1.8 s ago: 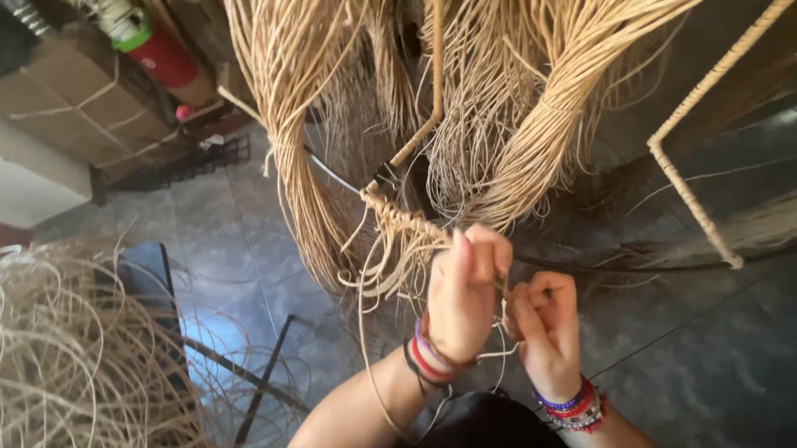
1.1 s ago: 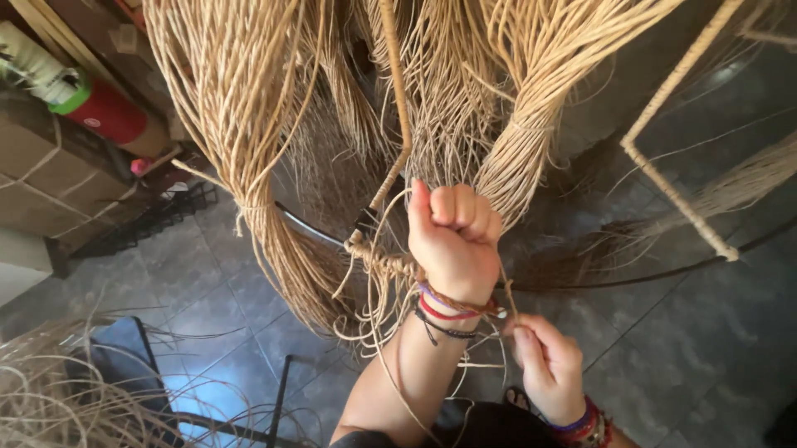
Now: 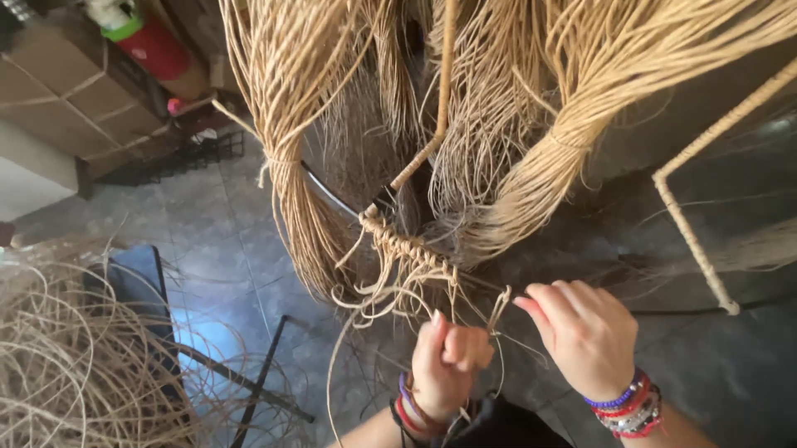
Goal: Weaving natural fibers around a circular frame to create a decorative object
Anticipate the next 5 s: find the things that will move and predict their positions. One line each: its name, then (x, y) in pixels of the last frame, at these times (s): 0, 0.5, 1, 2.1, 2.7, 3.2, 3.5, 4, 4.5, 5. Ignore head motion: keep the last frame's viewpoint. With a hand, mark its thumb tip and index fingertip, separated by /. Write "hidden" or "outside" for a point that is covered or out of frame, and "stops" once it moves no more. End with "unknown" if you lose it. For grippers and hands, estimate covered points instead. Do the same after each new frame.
tan fiber strand: (493, 321) (346, 271) (477, 297) hidden hidden hidden hidden hidden hidden hidden
tan fiber strand: hidden hidden hidden hidden outside (111, 434) outside (94, 415) outside outside
left hand: (435, 316)/(443, 366) (378, 286)/(392, 319) (409, 358)/(441, 329) outside outside outside outside outside outside outside
right hand: (516, 298)/(532, 296) (537, 294)/(549, 293) (545, 301)/(545, 280) outside outside outside outside (102, 433)/outside outside outside

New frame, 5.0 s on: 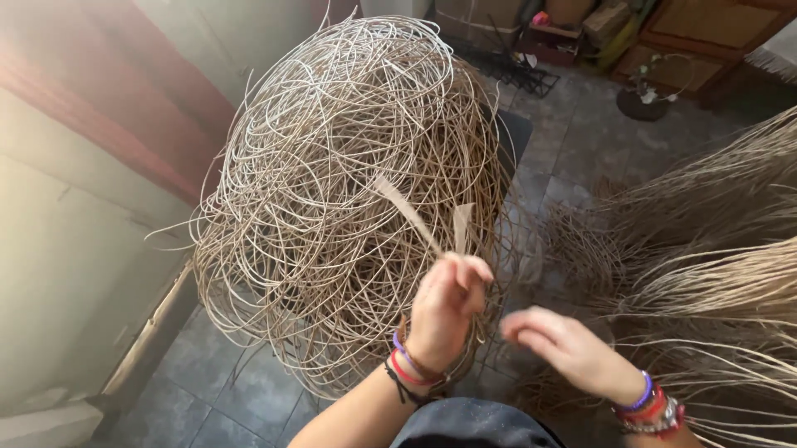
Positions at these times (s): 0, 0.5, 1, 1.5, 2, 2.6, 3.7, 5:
tan fiber strand: (458, 255) (551, 331) (639, 353) (749, 341) (744, 417) (723, 420) (729, 447) outside
left hand: (456, 264)/(466, 290) (521, 292)/(522, 321) (624, 322)/(619, 350) (740, 444)/outside outside (724, 408)/(749, 406) (764, 387)/(781, 415) outside
right hand: (521, 329)/(511, 329) (557, 373)/(552, 397) (644, 378)/(630, 403) (746, 357)/(705, 353) outside/(742, 432) outside outside outside

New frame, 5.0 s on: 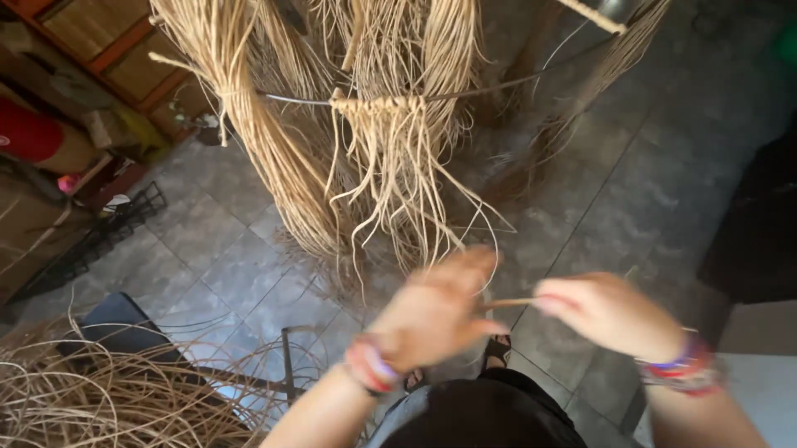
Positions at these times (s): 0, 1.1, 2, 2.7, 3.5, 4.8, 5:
tan fiber strand: (513, 302) (543, 222) (486, 191) (494, 182) (464, 121) (512, 123) (506, 138)
left hand: (492, 323)/(485, 258) (564, 256)/(531, 209) (446, 196)/(449, 209) (456, 192)/(460, 198) (487, 134)/(471, 115) (525, 162)/(517, 174) (491, 165)/(499, 172)
right hand: (547, 304)/(547, 313) (543, 242)/(557, 244) (529, 185)/(518, 198) (539, 178)/(545, 177) (511, 121)/(498, 96) (525, 152)/(520, 155) (521, 144)/(516, 136)

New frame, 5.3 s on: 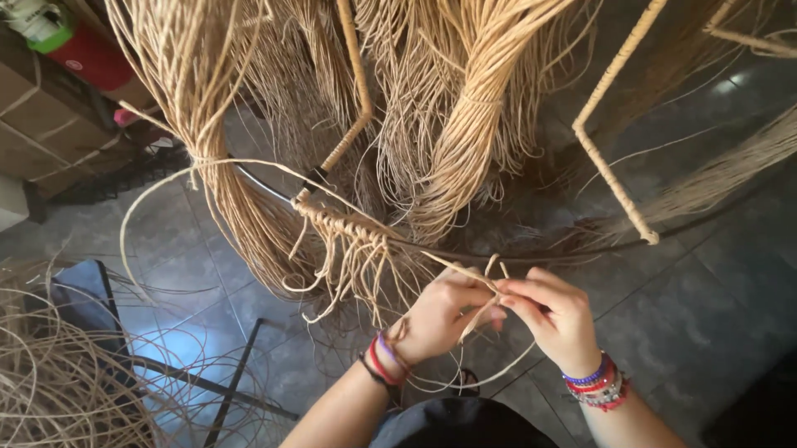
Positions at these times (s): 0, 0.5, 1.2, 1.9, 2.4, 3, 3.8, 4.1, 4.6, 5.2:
tan fiber strand: (492, 286) (490, 281) (486, 291) (491, 288) (479, 282) (488, 279) (473, 285) (479, 286) (485, 286) (489, 282)
left hand: (503, 315)/(495, 324) (417, 267)/(431, 258) (420, 243)/(442, 209) (487, 334)/(487, 344) (481, 308)/(485, 316) (403, 272)/(407, 269) (320, 185)/(342, 162) (377, 187)/(412, 173) (452, 268)/(461, 260) (485, 345)/(481, 353)
right hand: (503, 298)/(498, 285) (500, 295)/(495, 286) (502, 305)/(501, 294) (500, 303)/(496, 286) (485, 296)/(481, 289) (505, 296)/(503, 287) (503, 313)/(506, 306) (487, 313)/(488, 301) (491, 301)/(487, 304) (488, 295)/(485, 286)

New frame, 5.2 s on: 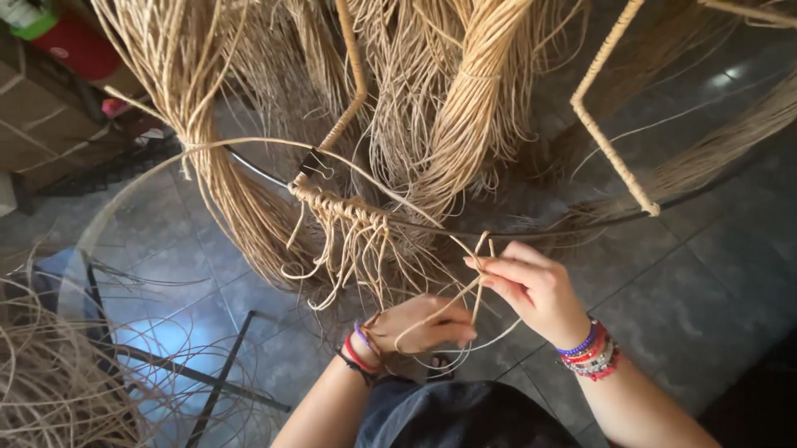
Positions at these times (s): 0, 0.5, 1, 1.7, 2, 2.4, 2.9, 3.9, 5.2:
tan fiber strand: (478, 264) (474, 264) (478, 259) (474, 261) (472, 261) (474, 267) (463, 270) (455, 248) (443, 271)
left hand: (475, 329)/(471, 337) (485, 307)/(487, 314) (473, 317)/(465, 325) (460, 317)/(453, 322) (461, 317)/(451, 324) (438, 322)/(430, 316) (446, 291)/(445, 254) (407, 183)/(437, 199) (413, 251)/(426, 269)
right hand: (477, 276)/(473, 267) (481, 278)/(476, 263) (482, 276)/(474, 262) (478, 275)/(468, 259) (476, 274)/(464, 261) (479, 278)/(464, 261) (468, 279)/(457, 269) (477, 279)/(465, 270) (461, 292)/(449, 285)

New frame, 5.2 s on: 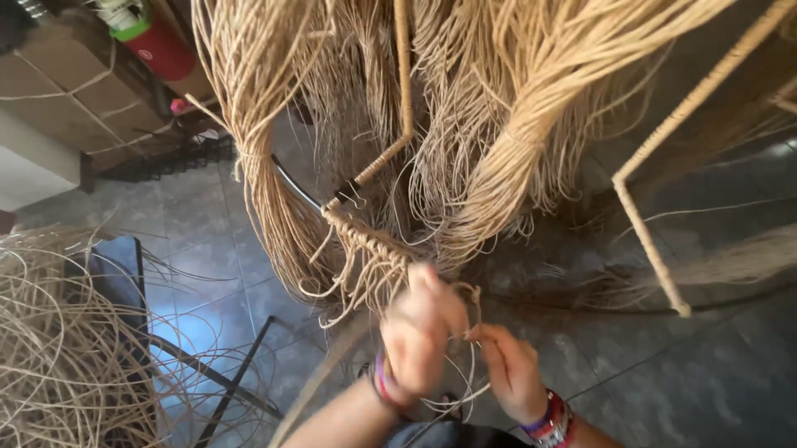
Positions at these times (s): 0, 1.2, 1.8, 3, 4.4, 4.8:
tan fiber strand: (471, 317) (437, 300) hidden hidden hidden hidden
left hand: (446, 297)/(456, 315) (368, 349)/(403, 334) outside outside outside outside
right hand: (485, 340)/(473, 330) (509, 300)/(502, 280) outside outside outside outside

